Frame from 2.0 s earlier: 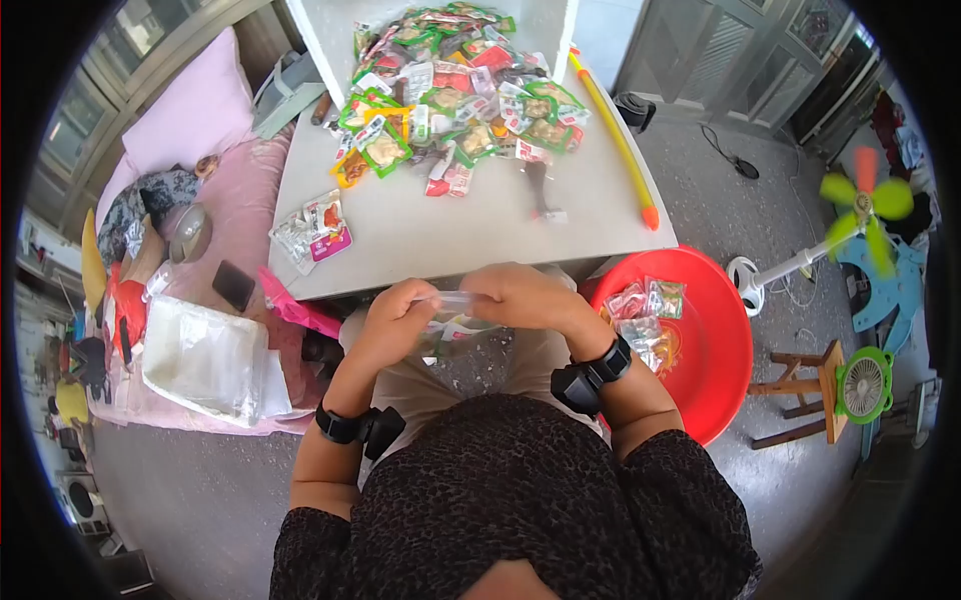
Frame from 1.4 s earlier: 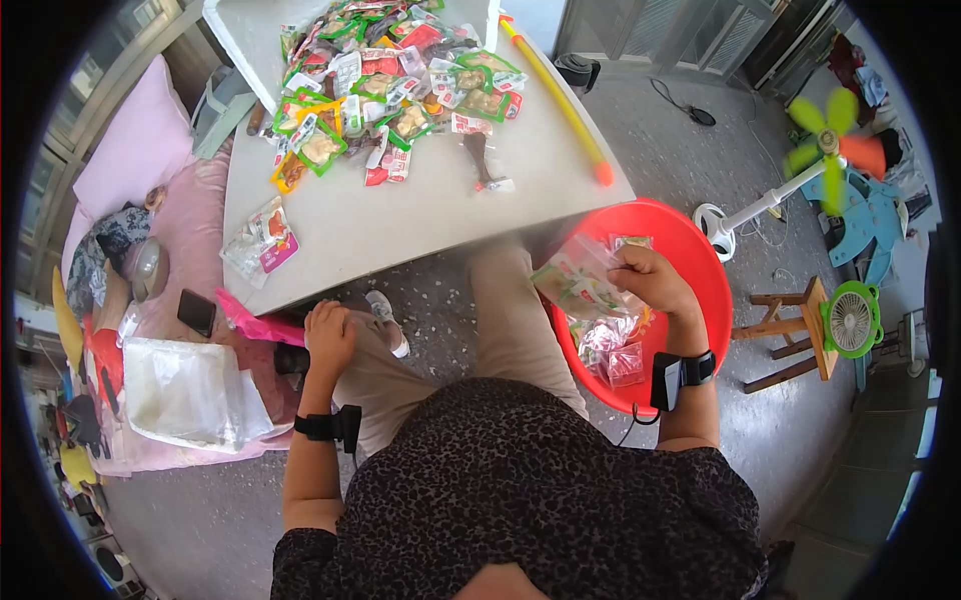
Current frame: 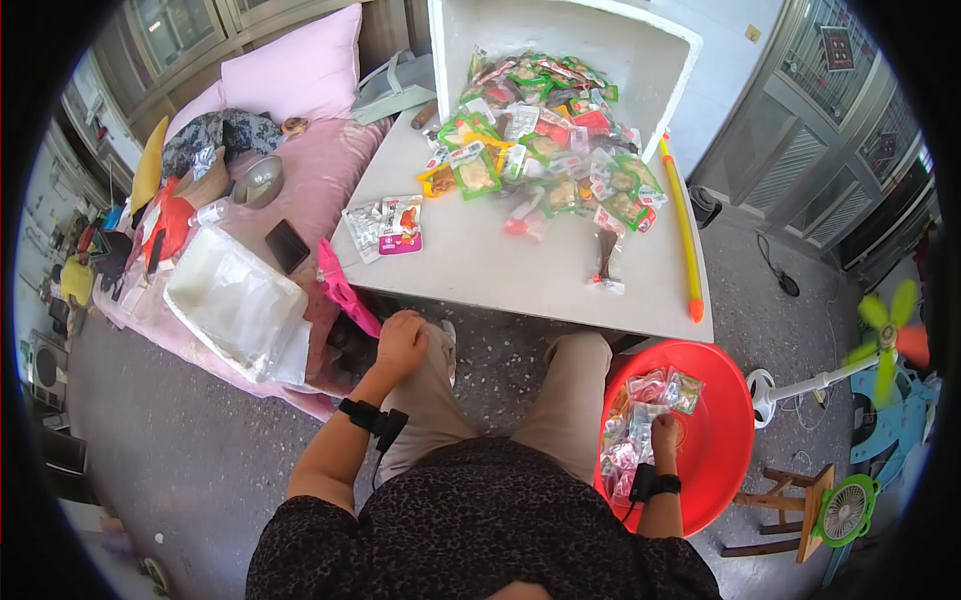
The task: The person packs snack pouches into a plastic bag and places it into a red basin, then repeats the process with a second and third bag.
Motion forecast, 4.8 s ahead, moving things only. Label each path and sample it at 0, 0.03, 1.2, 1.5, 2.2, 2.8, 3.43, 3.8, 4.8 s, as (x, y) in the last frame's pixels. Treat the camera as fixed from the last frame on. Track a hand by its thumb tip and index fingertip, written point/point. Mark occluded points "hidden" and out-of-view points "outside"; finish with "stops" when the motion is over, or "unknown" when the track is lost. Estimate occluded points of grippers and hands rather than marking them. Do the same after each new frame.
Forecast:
clear plastic zip bag: hidden hidden hidden (243, 312) (386, 292) (469, 324) (478, 285) (480, 283) (478, 263)
left hand: (421, 335)/(419, 323) (413, 332)/(411, 321) (249, 320)/(248, 323) (246, 318)/(240, 323) (358, 299)/(370, 279) (408, 297)/(407, 297) (506, 305)/(496, 300) (502, 302)/(494, 299) (495, 289)/(493, 280)
right hand: (657, 421)/(659, 421) (653, 412)/(655, 411) (570, 361)/(572, 351) (571, 362)/(573, 351) (535, 339)/(529, 334) (533, 317)/(534, 319) (510, 285)/(504, 286) (511, 286)/(505, 290) (561, 262)/(565, 258)

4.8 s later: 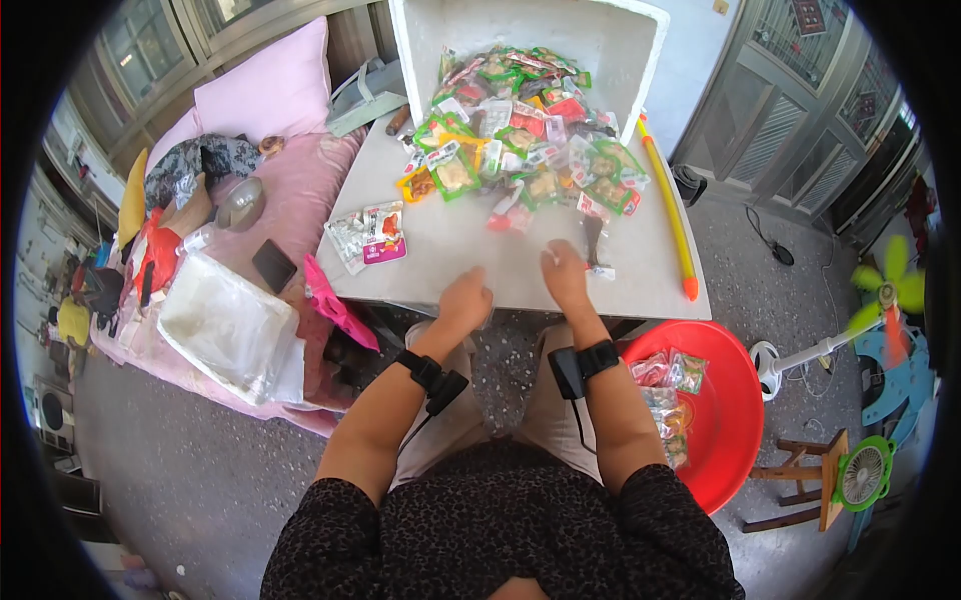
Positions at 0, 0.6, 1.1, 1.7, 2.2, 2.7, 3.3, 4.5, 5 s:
clear plastic zip bag: (463, 262) (465, 264) (465, 266) (472, 267) (481, 267) (485, 267) (471, 258) (461, 257) (473, 261)
clear pouch with brown drumstick snack: (595, 237) (577, 235) (587, 246) (584, 268) (564, 302) (517, 273) (479, 251) stops
clear pouch with dark meat snack and white label: hidden hidden hidden hidden hidden hidden hidden (541, 199) (553, 316)
left hand: (483, 287)/(479, 279) (487, 288)/(481, 285) (487, 288)/(483, 284) (501, 289)/(496, 289) (512, 284)/(507, 284) (527, 291)/(523, 291) (516, 283)/(515, 276) (513, 289)/(509, 285) (545, 306)/(543, 295)
right hand: (547, 252)/(550, 248) (586, 244)/(596, 234) (590, 269)/(612, 251) (605, 276)/(605, 276) (590, 298)/(591, 296) (543, 283)/(539, 279) (527, 267)/(523, 264) (581, 203)/(579, 201) (587, 265)/(586, 264)

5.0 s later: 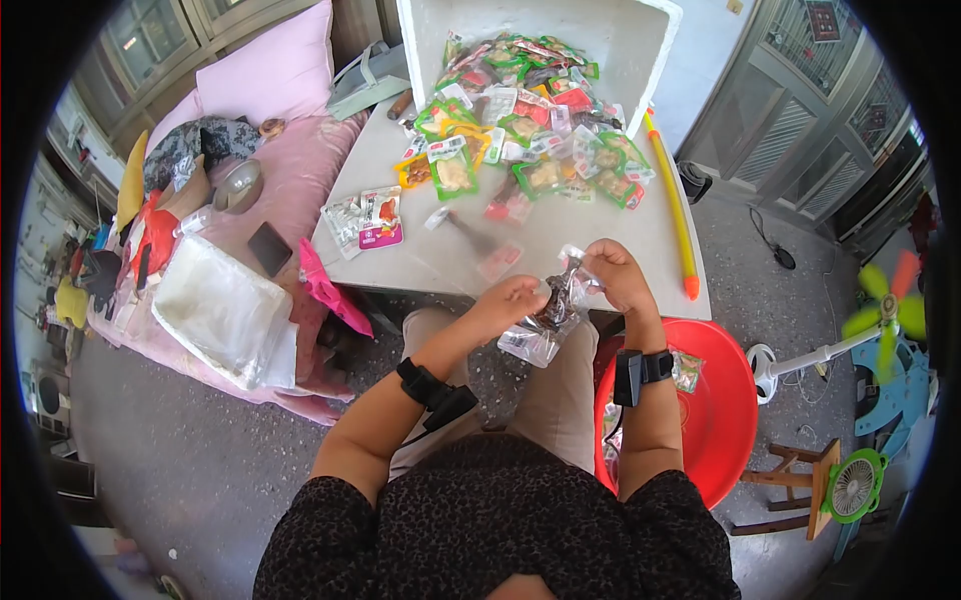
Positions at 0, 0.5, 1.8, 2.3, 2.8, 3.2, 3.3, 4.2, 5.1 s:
clear plastic zip bag: (468, 249) (468, 249) (466, 251) (471, 252) (473, 253) (460, 253) (459, 250) (485, 261) (462, 257)
clear pouch with dark meat snack and white label: (550, 309) (562, 315) (574, 288) (528, 268) (481, 256) (457, 253) (456, 250) (482, 261) (456, 256)
clear pouch with brown drumstick snack: hidden hidden hidden hidden hidden hidden hidden (509, 180) (575, 261)
left hand: (541, 300)/(541, 287) (548, 311)/(549, 300) (517, 282)/(511, 281) (525, 283)/(519, 280) (524, 282)/(520, 279) (514, 279)/(510, 277) (511, 277)/(508, 272) (493, 195)/(491, 191) (519, 300)/(515, 278)
right hand: (586, 258)/(585, 258) (612, 272)/(610, 273) (625, 298)/(627, 293) (573, 286)/(576, 278) (530, 269)/(527, 265) (511, 267)/(504, 264) (513, 267)/(506, 262) (561, 262)/(562, 256) (597, 295)/(594, 288)

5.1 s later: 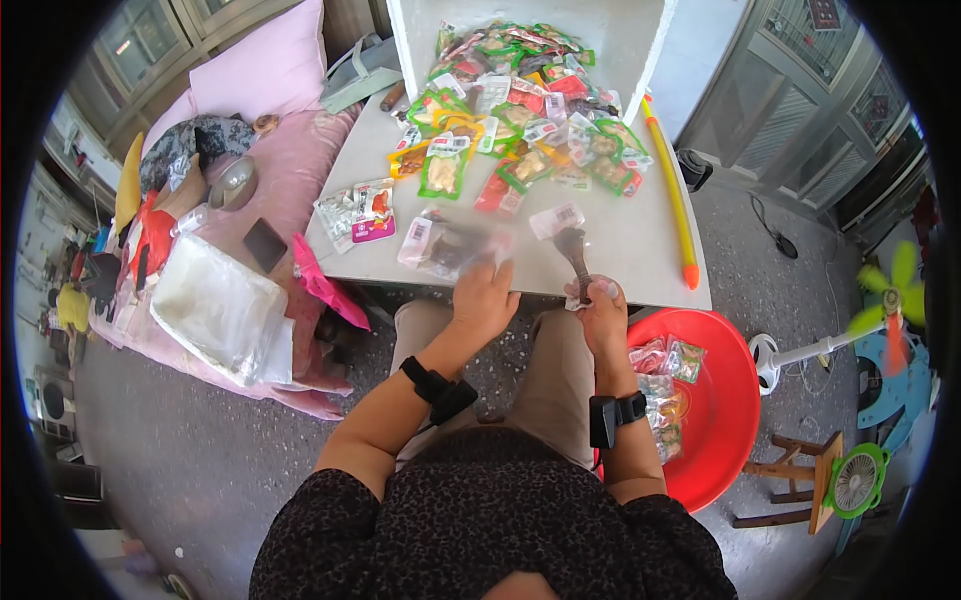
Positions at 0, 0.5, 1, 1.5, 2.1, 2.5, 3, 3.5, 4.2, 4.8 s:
clear plastic zip bag: (455, 247) (456, 249) (457, 254) (456, 254) (452, 251) (458, 256) (486, 337) (511, 354) (654, 424) (697, 419)
clear pouch with brown drumstick snack: (569, 250) (547, 296) (486, 262) (462, 253) hidden hidden hidden hidden hidden hidden
left hand: (512, 291)/(507, 269) (500, 285)/(496, 282) (504, 293)/(500, 291) (502, 294)/(500, 292) (486, 313)/(488, 292) (459, 271)/(459, 263) (477, 307)/(475, 302) (500, 319)/(495, 303) (402, 336)/(399, 323) (401, 337)/(397, 324)
right hand: (593, 285)/(590, 277) (589, 300)/(578, 300) (524, 255)/(517, 259) (515, 259)/(513, 260) (543, 268)/(540, 268) (559, 260)/(565, 248) (499, 352)/(504, 313) (539, 348)/(543, 345) (666, 419)/(667, 421) (705, 432)/(705, 434)

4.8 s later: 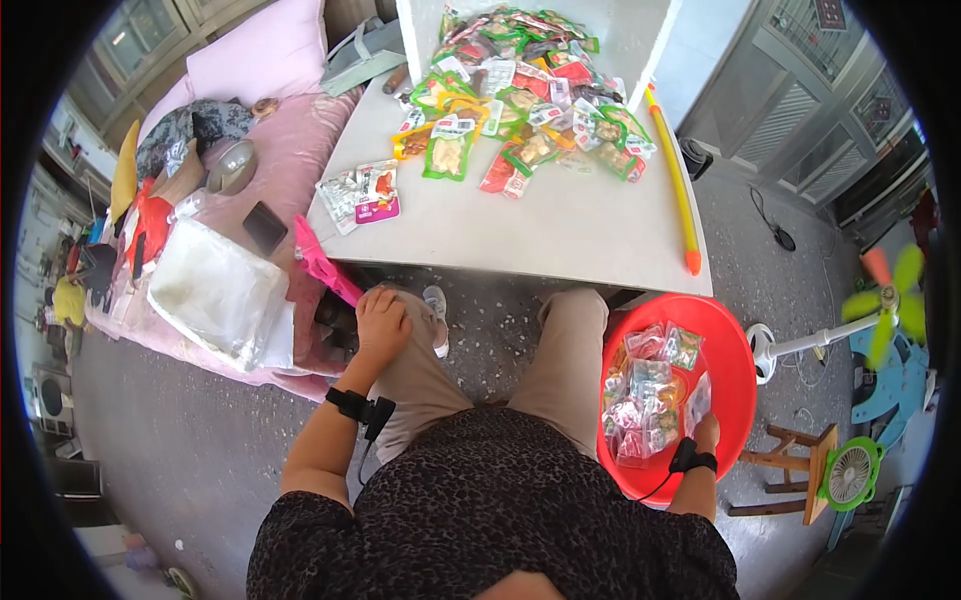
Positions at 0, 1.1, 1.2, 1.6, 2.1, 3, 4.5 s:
clear plastic zip bag: hidden hidden hidden hidden (226, 287) (447, 307) (461, 300)
left hand: (405, 318)/(401, 306) (231, 308)/(230, 317) (232, 307)/(232, 317) (226, 307)/(218, 312) (211, 297)/(210, 304) (456, 353)/(455, 349) (486, 311)/(480, 313)
right hand: (704, 419)/(704, 420) (572, 327)/(571, 316) (571, 326)/(570, 315) (572, 326)/(571, 315) (572, 326)/(570, 315) (492, 284)/(485, 281) (485, 303)/(476, 290)

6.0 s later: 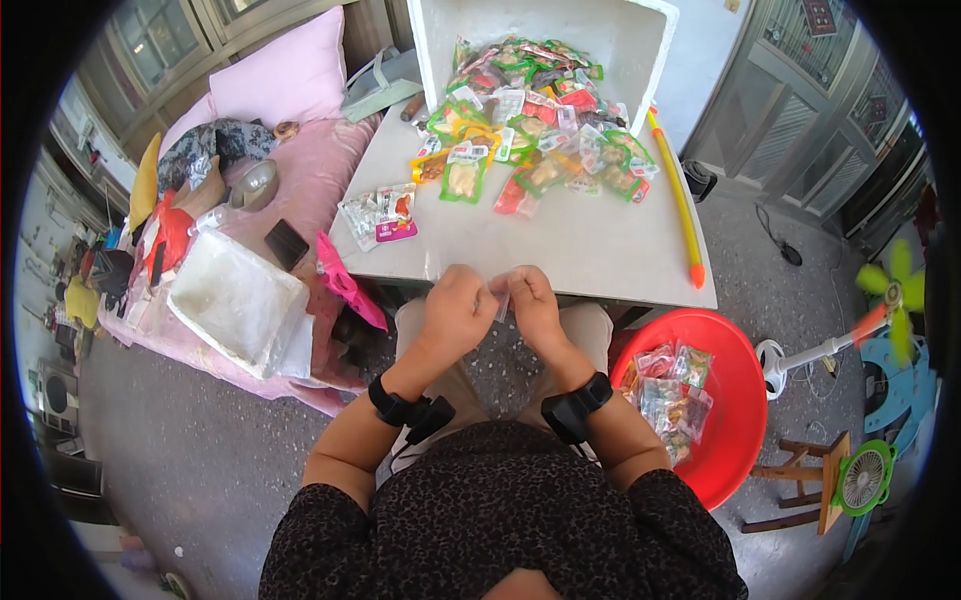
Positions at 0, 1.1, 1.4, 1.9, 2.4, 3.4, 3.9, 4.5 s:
clear plastic zip bag: (475, 282) (453, 232) (453, 229) (455, 230) (454, 232) (476, 239) (477, 237) (477, 224)
green-edged snack pouch: (542, 175) (542, 175) (542, 175) (530, 175) (524, 209) (504, 241) (488, 233) (485, 218)
left hand: (483, 289)/(478, 289) (475, 255)/(474, 245) (475, 253)/(476, 241) (476, 254)/(477, 241) (479, 251)/(477, 245) (499, 245)/(498, 243) (505, 248)/(505, 245) (503, 252)/(502, 246)
right hand: (510, 276)/(502, 280) (537, 204)/(535, 202) (558, 174)/(564, 168) (550, 173)/(553, 170) (552, 214)/(552, 206) (517, 252)/(513, 245) (504, 245)/(495, 242) (500, 236)/(491, 232)

